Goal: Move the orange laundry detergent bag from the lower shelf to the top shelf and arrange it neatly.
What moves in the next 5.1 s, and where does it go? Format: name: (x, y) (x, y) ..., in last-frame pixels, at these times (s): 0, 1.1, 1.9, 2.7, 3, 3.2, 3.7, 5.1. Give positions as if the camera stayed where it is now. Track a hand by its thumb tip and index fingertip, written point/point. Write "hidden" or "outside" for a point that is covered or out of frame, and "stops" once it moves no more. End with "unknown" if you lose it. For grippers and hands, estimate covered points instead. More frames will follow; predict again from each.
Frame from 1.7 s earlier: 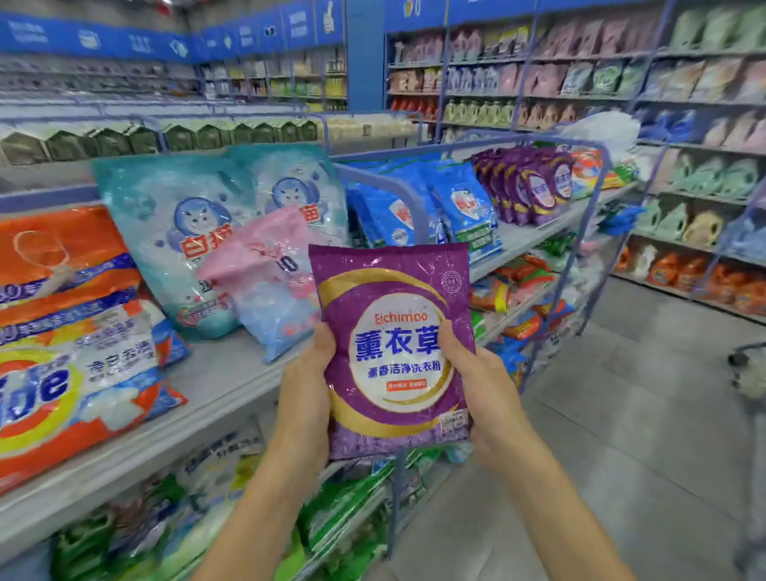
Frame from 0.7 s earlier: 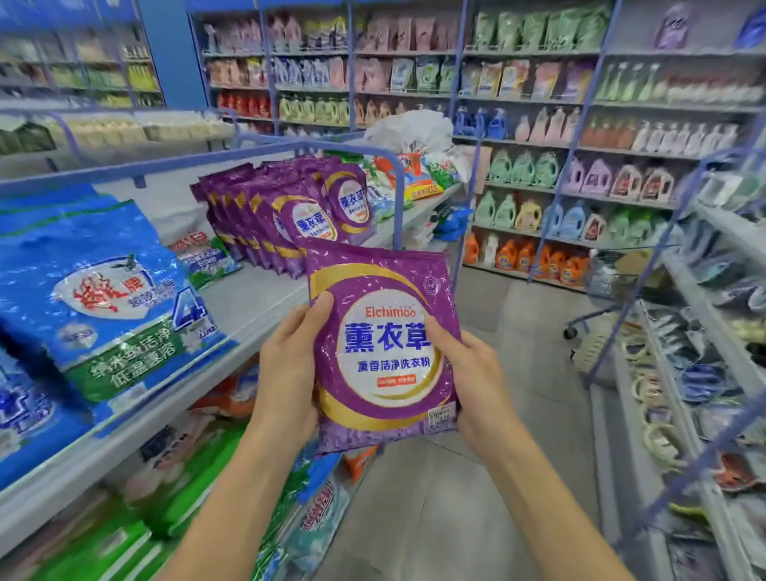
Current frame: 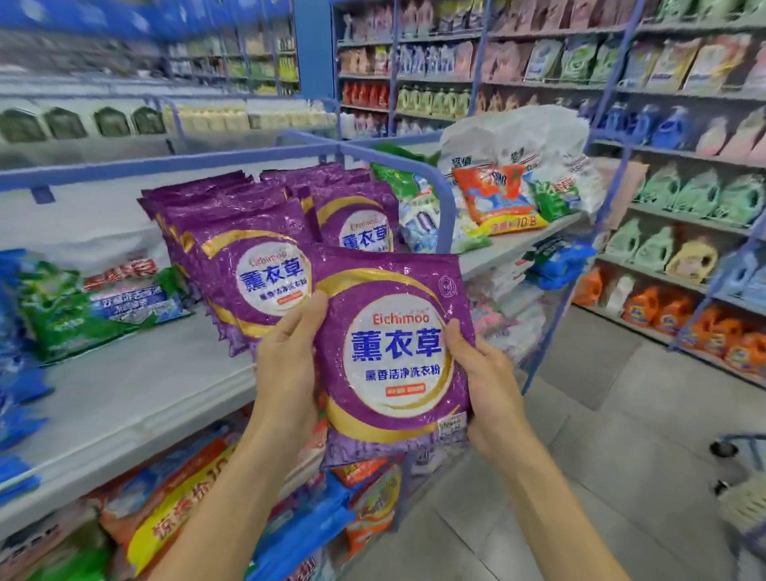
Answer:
purple lavender detergent bag: (393, 353) (374, 252) (366, 249) (367, 246) (367, 246) hidden hidden hidden
left hand: (329, 298)/(345, 295) (381, 291)/(358, 271) (384, 287)/(357, 273) (342, 415)/(299, 401) outside outside unknown
right hand: (447, 325)/(427, 328) (401, 289)/(404, 270) (396, 282)/(400, 255) (398, 369)/(377, 342) (290, 494)/(263, 446) outside unknown

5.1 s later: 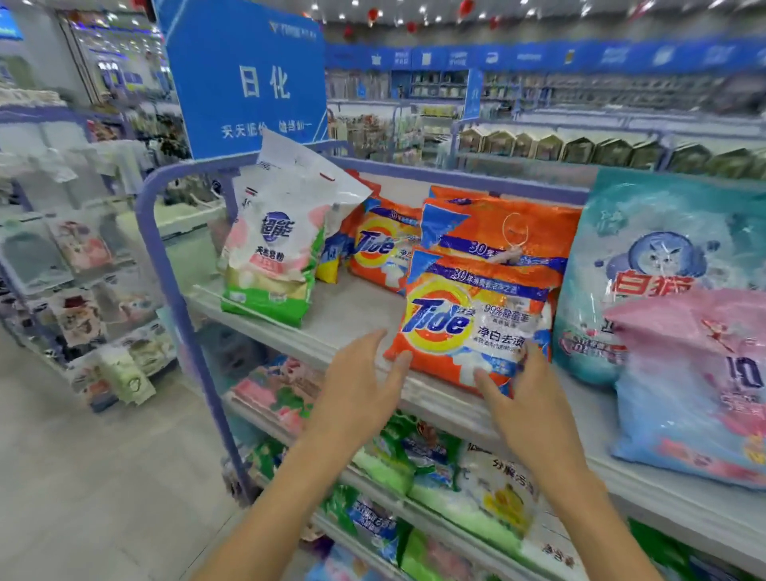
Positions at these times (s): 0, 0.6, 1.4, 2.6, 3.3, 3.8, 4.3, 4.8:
small orange Tide bag: (469, 323) (456, 320) (375, 256) (383, 254) (384, 253) (378, 249) stops
white, pink and green soap powder bag: (275, 246) (275, 246) (275, 246) (275, 246) (275, 246) (275, 246) (277, 249) (284, 219)
left hand: (410, 353)/(385, 325) (430, 345)/(421, 314) (344, 220)/(353, 214) (358, 208)/(363, 211) (357, 285)/(355, 240) (353, 277)/(364, 242) (264, 192)/(253, 195) (258, 159)/(275, 162)
right hand: (477, 367)/(516, 343) (453, 353)/(489, 324) (397, 250)/(403, 240) (378, 290)/(394, 243) (382, 323)/(396, 270) (364, 286)/(380, 252) (257, 283)/(298, 264) (256, 275)/(288, 248)

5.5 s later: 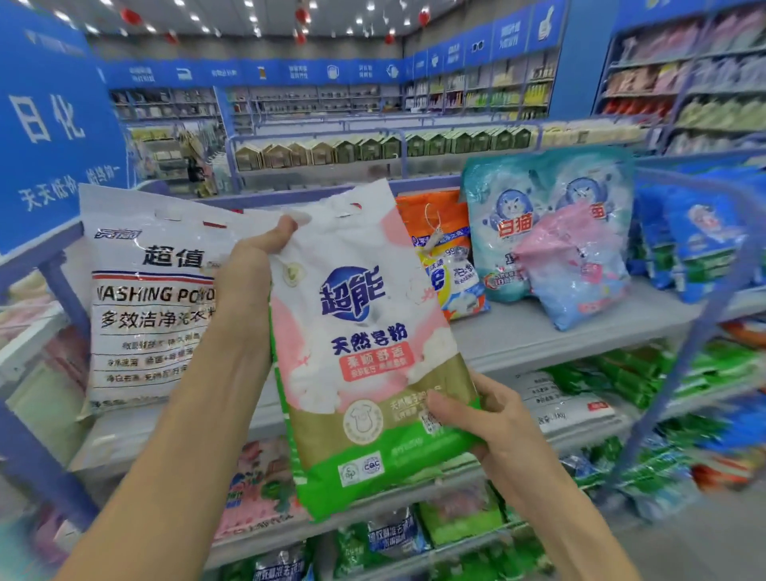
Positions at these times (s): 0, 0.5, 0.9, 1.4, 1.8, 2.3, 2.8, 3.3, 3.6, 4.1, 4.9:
white, pink and green soap powder bag: (365, 345) (705, 472) outside outside outside outside outside outside outside (746, 340) (719, 338)
left hand: (303, 212)/(311, 231) (656, 281)/(679, 303) outside outside outside outside outside outside outside/(744, 356) outside/(728, 334) (721, 375)/(721, 349)
right hand: (426, 412)/(420, 376) outside/(721, 502) outside outside outside outside outside outside outside (760, 346)/(747, 334) (751, 354)/(747, 345)

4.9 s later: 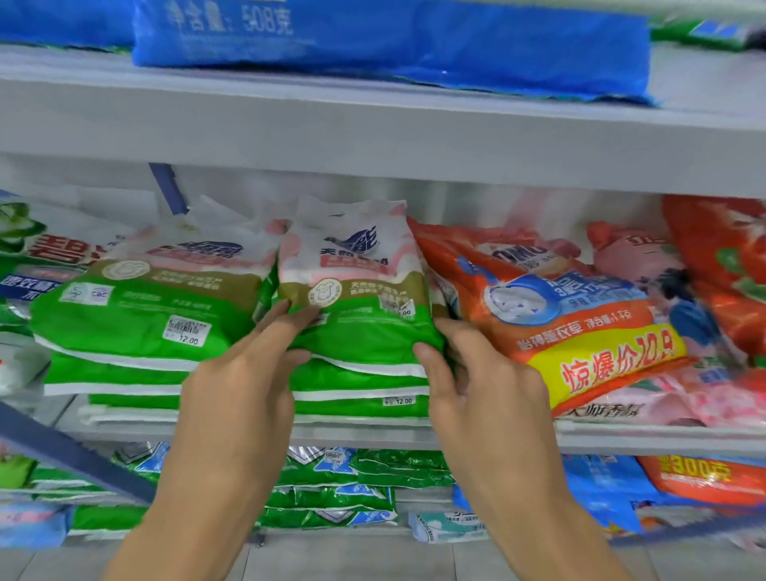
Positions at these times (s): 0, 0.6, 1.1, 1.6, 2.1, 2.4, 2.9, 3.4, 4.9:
orange OMO detergent bag: (553, 309) (553, 309) (553, 309) (561, 308) (672, 440) outside hidden hidden hidden
left hand: (288, 377)/(317, 315) (280, 386)/(297, 292) (355, 355)/(327, 341) (592, 302)/(512, 304) (745, 510)/(680, 463) unknown
right hand: (418, 352)/(429, 327) (405, 279)/(423, 312) (495, 330)/(480, 318) (634, 306)/(635, 334) outside/(701, 405) unknown

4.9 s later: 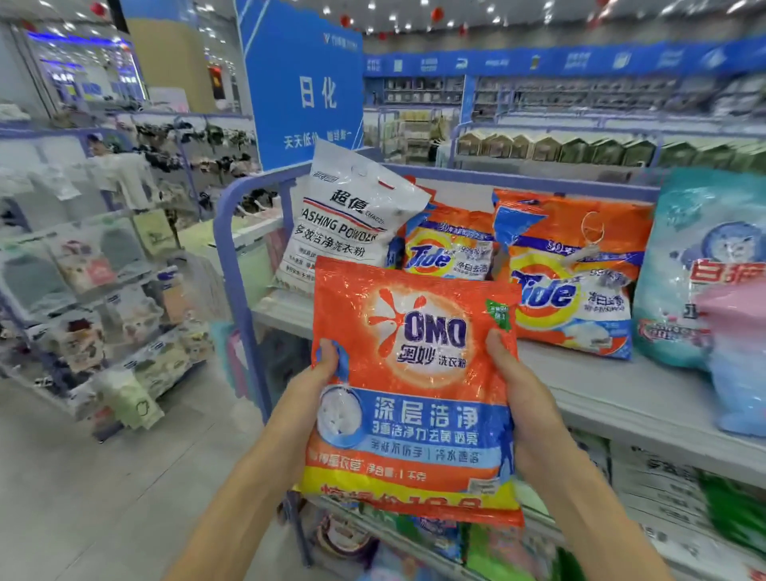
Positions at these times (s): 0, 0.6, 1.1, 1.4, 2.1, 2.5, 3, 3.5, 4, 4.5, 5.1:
orange OMO detergent bag: (413, 389) (429, 254) (436, 266) (434, 267) (419, 258) (419, 258) (419, 258) (419, 258) (419, 258) hidden hidden
large white washing powder bag: (345, 222) (345, 222) (345, 222) (345, 222) (345, 222) (342, 231) (334, 241) (353, 229) (592, 354) outside hidden
left hand: (343, 330)/(362, 365) (387, 223)/(394, 247) (401, 232)/(411, 238) (411, 248)/(407, 240) (354, 256)/(355, 239) (316, 237)/(295, 227) (310, 231)/(293, 240) (314, 227)/(322, 213) (548, 314)/(545, 309) outside unknown
right hand: (485, 332)/(454, 343) (479, 211)/(466, 225) (483, 231)/(478, 244) (470, 252)/(475, 251) (434, 281)/(458, 259) (332, 257)/(357, 252) (320, 256)/(332, 250) (372, 219)/(372, 226) (636, 381)/(656, 373) unknown

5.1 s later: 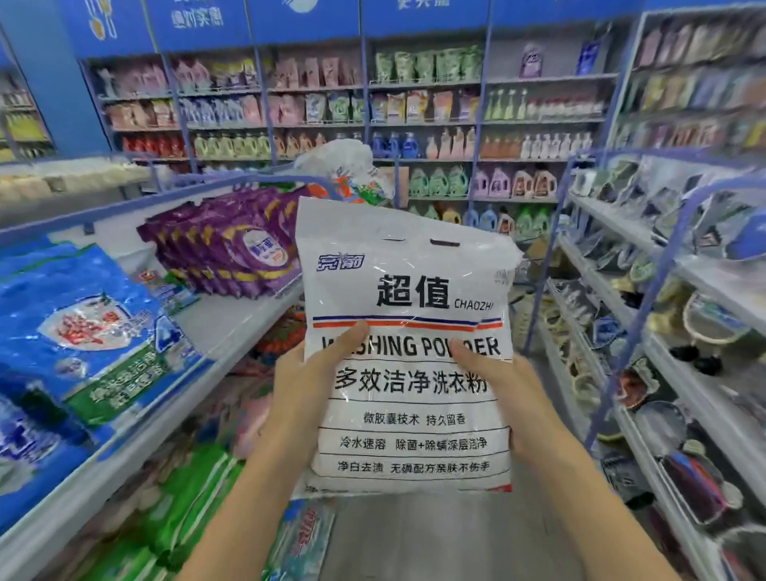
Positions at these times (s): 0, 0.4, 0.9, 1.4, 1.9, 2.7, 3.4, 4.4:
large white washing powder bag: (407, 347) (464, 263) (452, 227) (454, 212) (422, 205) (395, 203) (342, 189) (335, 199)
left hand: (368, 328)/(364, 328) (443, 246)/(434, 253) (438, 217)/(431, 222) (445, 200)/(438, 210) (415, 197)/(412, 202) (391, 195)/(387, 201) (347, 176)/(336, 186) (338, 194)/(324, 199)
right hand: (453, 349)/(447, 339) (487, 260)/(482, 261) (467, 225)/(464, 225) (463, 210)/(462, 212) (429, 201)/(425, 204) (400, 199)/(395, 202) (353, 181)/(348, 183) (346, 193)/(340, 191)

